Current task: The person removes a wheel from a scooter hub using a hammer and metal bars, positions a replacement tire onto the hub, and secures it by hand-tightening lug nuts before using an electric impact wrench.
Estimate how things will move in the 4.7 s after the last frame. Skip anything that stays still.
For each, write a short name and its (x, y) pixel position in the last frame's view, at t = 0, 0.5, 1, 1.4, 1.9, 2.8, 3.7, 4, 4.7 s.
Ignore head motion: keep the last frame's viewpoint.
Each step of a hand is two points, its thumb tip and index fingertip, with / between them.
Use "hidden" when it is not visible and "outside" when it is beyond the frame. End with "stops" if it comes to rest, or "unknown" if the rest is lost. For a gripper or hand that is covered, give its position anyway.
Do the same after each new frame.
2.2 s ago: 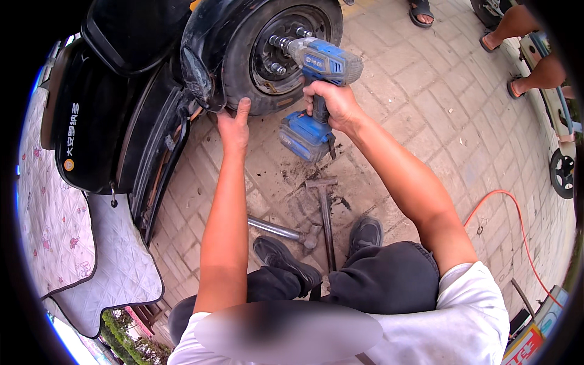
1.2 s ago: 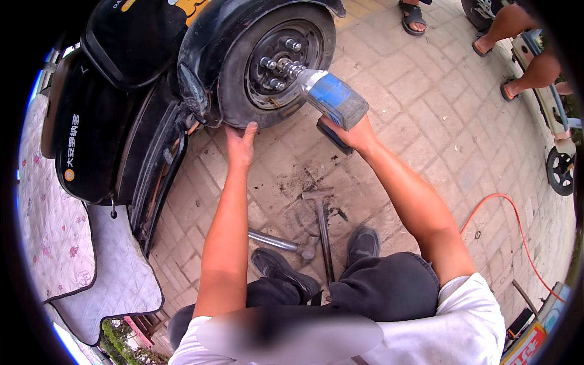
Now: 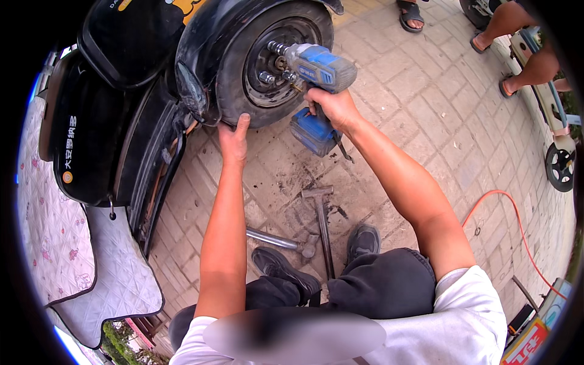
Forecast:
blue cordless impact wrench: (319, 89) (343, 99) (325, 91) (330, 81) (320, 87) (472, 205) (466, 280) (475, 275) (475, 275)
left hand: (247, 113)/(225, 102) (268, 123)/(247, 116) (254, 118)/(232, 108) (265, 123)/(245, 113) (265, 124)/(247, 115) (366, 154)/(364, 150) (428, 221)/(425, 215) (425, 212)/(420, 205) (417, 226)/(414, 220)
right hand: (305, 94)/(307, 91) (330, 104)/(329, 95) (318, 89)/(311, 85) (321, 86)/(322, 75) (310, 94)/(308, 88) (455, 191)/(456, 193) (472, 265)/(468, 266) (466, 287)/(468, 287) (406, 339)/(403, 339)

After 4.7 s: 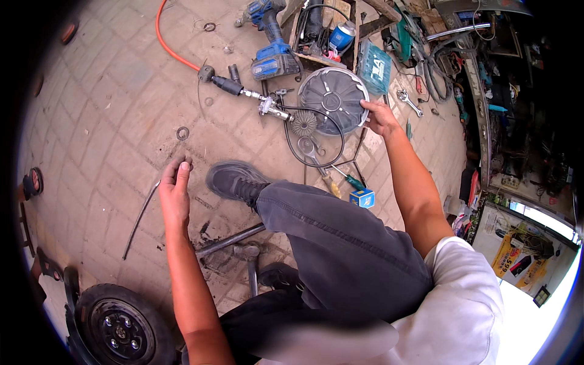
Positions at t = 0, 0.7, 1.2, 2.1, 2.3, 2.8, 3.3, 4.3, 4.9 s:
round silver hubcap: (333, 100) (102, 230) (132, 331) (119, 309) (125, 320) (115, 328) (117, 339) (133, 359) outside
left hand: (184, 162)/(185, 155) (116, 240)/(91, 240) (152, 316)/(140, 326) (128, 327)/(126, 326) (128, 338)/(126, 347) (129, 336)/(127, 337) (135, 322)/(132, 327) (136, 326)/(134, 330) (138, 338)/(139, 345)
right hand: (361, 101)/(361, 103) (155, 217)/(149, 220) (138, 285)/(127, 298) (114, 279)/(121, 272) (127, 295)/(137, 294) (127, 303)/(142, 312) (102, 304)/(112, 301) (101, 307)/(103, 295) (103, 318)/(104, 295)

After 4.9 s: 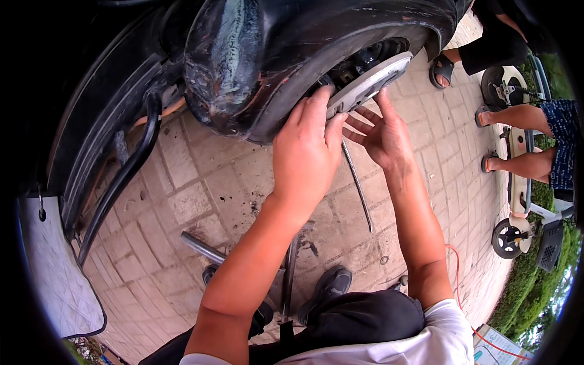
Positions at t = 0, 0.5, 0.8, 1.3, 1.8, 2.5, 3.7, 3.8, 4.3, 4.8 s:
round silver hubcap: (370, 84) (399, 95) (416, 104) (416, 104) (416, 104) (381, 85) (342, 74) stops
left hand: (344, 123)/(330, 97) (365, 125)/(346, 97) (366, 128)/(342, 96) (358, 135)/(338, 105) (273, 62)/outside (278, 51)/outside (268, 44)/outside (258, 44)/outside (367, 150)/(374, 95) (351, 234)/(352, 217)
right hand: (385, 89)/(366, 96) (388, 89)/(371, 98) (436, 91)/(420, 86) (441, 105)/(441, 92) (442, 140)/(451, 109) (432, 86)/(443, 78) (392, 84)/(413, 68) (437, 97)/(446, 82) (416, 151)/(413, 140) (377, 299)/(376, 299)

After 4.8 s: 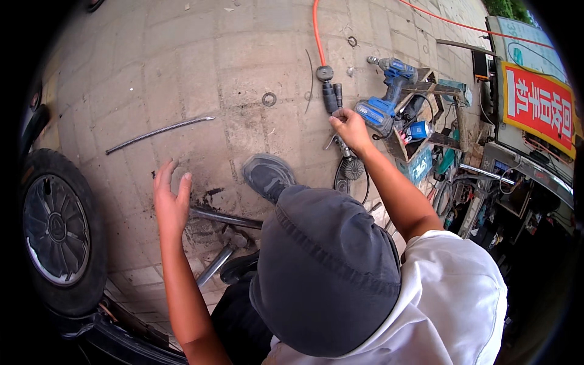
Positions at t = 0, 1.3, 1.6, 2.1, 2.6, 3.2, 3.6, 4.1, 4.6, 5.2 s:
tire inflator gun with air hose: (339, 141) (339, 141) (337, 131) (356, 133) (356, 133) (356, 133) (356, 133) hidden hidden hidden
small tire valve cap: hidden hidden hidden hidden hidden hidden (286, 124) (116, 213) (116, 207) (117, 240)
left hand: (185, 175)/(173, 164) (224, 187)/(220, 171) (225, 197)/(219, 184) (226, 229)/(225, 215) (233, 226)/(232, 214) (268, 159)/(259, 147) (233, 169)/(225, 151) (113, 215)/(112, 212) (113, 214)/(114, 208) (115, 245)/(116, 238)
right hand: (331, 119)/(334, 117) (331, 216)/(338, 210) (350, 208)/(354, 205) (418, 212)/(415, 211) (355, 174)/(359, 171) (334, 143)/(340, 145) (289, 137)/(295, 131) (116, 217)/(119, 211) (113, 208)/(112, 201) (117, 238)/(116, 233)

